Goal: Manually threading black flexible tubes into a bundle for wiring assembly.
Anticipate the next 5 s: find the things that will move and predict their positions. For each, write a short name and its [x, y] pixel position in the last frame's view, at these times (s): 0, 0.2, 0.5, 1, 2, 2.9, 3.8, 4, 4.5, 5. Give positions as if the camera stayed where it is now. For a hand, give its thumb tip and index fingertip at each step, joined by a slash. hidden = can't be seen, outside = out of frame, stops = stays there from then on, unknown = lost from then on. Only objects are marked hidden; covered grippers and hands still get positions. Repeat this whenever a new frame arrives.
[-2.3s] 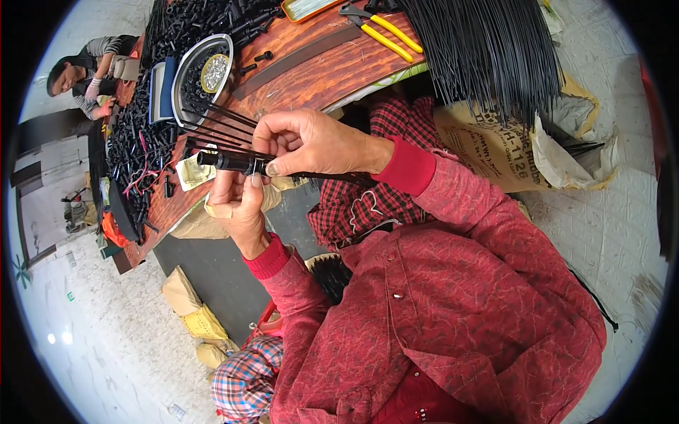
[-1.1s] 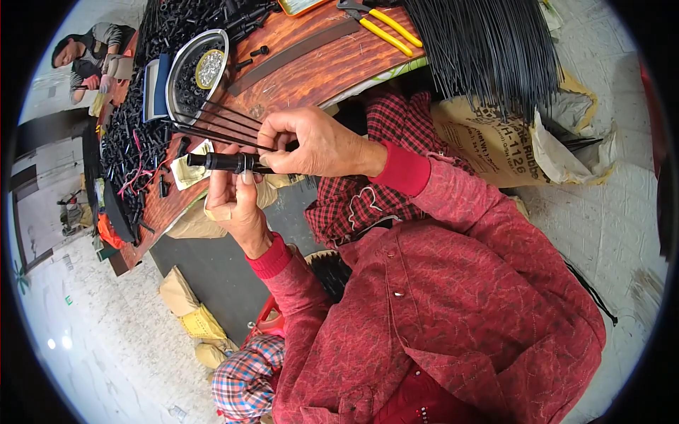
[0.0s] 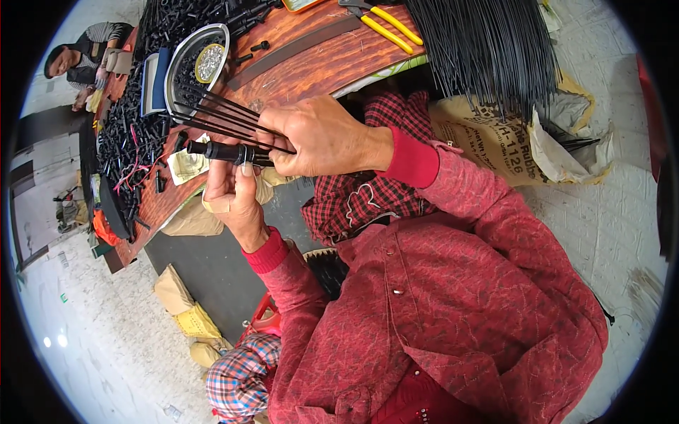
black umbrella-style rib bundle with plastic hub: [253, 156] [253, 153] [252, 157] [252, 157] [254, 157] [250, 134] [255, 151] [255, 146] [253, 139] [250, 135]
left hand: [245, 160]/[229, 136] [245, 160]/[229, 136] [244, 162]/[229, 140] [245, 162]/[230, 138] [255, 167]/[233, 141] [257, 142]/[240, 129] [264, 160]/[241, 140] [263, 156]/[241, 133] [258, 148]/[239, 121] [258, 142]/[239, 120]
right hand: [279, 154]/[279, 140] [282, 154]/[278, 139] [280, 161]/[282, 149] [274, 161]/[273, 155] [268, 160]/[287, 154] [270, 138]/[271, 139] [269, 156]/[276, 156] [269, 149]/[277, 151] [269, 144]/[273, 142] [264, 143]/[271, 144]

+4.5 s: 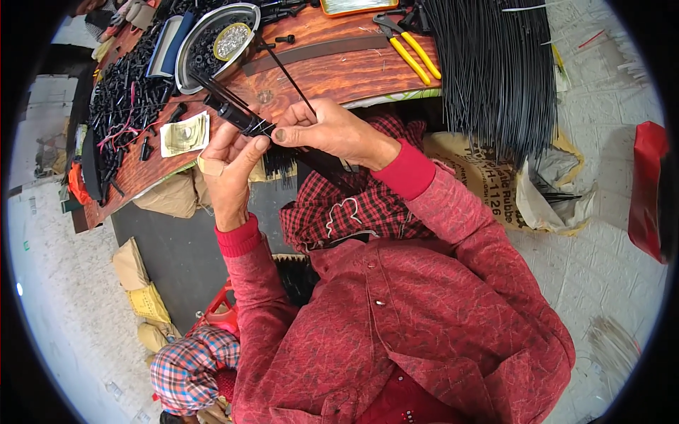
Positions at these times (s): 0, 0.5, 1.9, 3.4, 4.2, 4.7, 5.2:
black umbrella-style rib bundle with plastic hub: [260, 128] [259, 124] [264, 135] [253, 134] [246, 143] stops
left hand: [264, 138]/[249, 107] [265, 132]/[251, 105] [264, 141]/[250, 113] [244, 136]/[233, 114] [244, 148]/[230, 126] [246, 146]/[228, 126] [245, 153]/[230, 126]
right hand: [276, 137]/[278, 137] [272, 135]/[277, 138] [247, 112]/[246, 102] [275, 147]/[286, 132] [266, 158]/[274, 146] [265, 163]/[269, 147] [269, 152]/[271, 153]

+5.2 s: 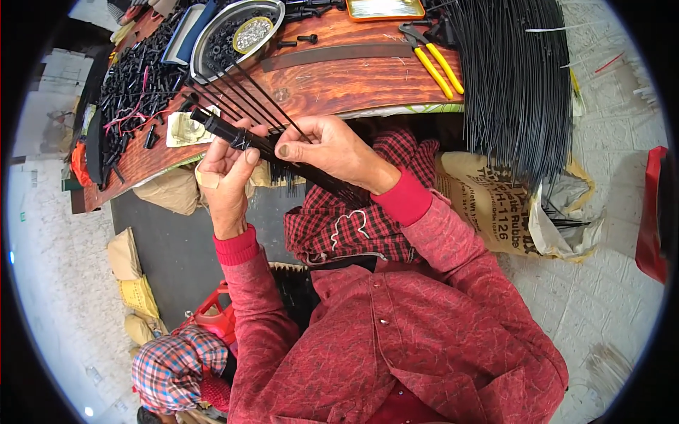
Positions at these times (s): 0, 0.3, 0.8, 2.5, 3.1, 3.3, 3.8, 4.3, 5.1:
black umbrella-style rib bundle with plastic hub: [258, 144] [250, 157] [245, 163] [241, 164] [245, 166] [243, 165] [243, 167] [238, 172] [223, 200]
left hand: [254, 151]/[242, 121] [244, 165]/[235, 132] [240, 172]/[231, 139] [241, 173]/[226, 142] [240, 177]/[225, 141] [242, 176]/[225, 142] [239, 179]/[222, 143] [238, 185]/[223, 148] [204, 198]/[207, 182]
right hand: [280, 153]/[282, 154] [274, 169]/[282, 161] [271, 172]/[282, 166] [281, 153]/[288, 134] [214, 133]/[229, 122] [242, 138]/[249, 125] [265, 168]/[273, 149] [260, 183]/[265, 163] [257, 234]/[240, 212]

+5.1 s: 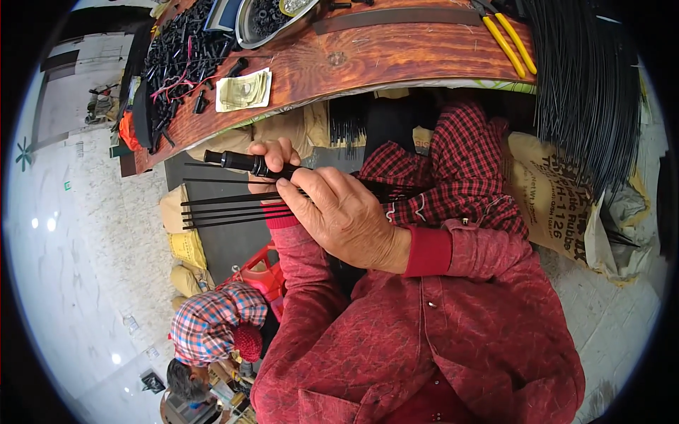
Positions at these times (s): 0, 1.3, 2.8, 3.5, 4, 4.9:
black umbrella-style rib bundle with plastic hub: [272, 169] [274, 159] [295, 136] [297, 136] [299, 141] [305, 136]
left hand: [253, 165]/[255, 149] [258, 165]/[256, 137] [301, 146]/[278, 110] [295, 152]/[276, 114] [299, 159]/[282, 111] [292, 147]/[294, 111]
right hand: [306, 205]/[288, 183] [317, 184]/[299, 157] [292, 118]/[300, 98] [323, 132]/[334, 119] [327, 135]/[337, 125] [330, 135]/[335, 126]

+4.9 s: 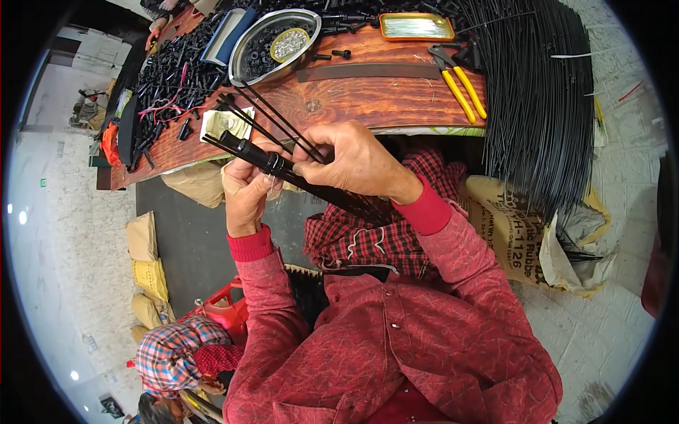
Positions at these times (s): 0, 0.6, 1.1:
black umbrella-style rib bundle with plastic hub: [282, 169] [277, 168] [297, 177]
left hand: [271, 177]/[274, 147] [263, 178]/[267, 151] [280, 181]/[286, 159]

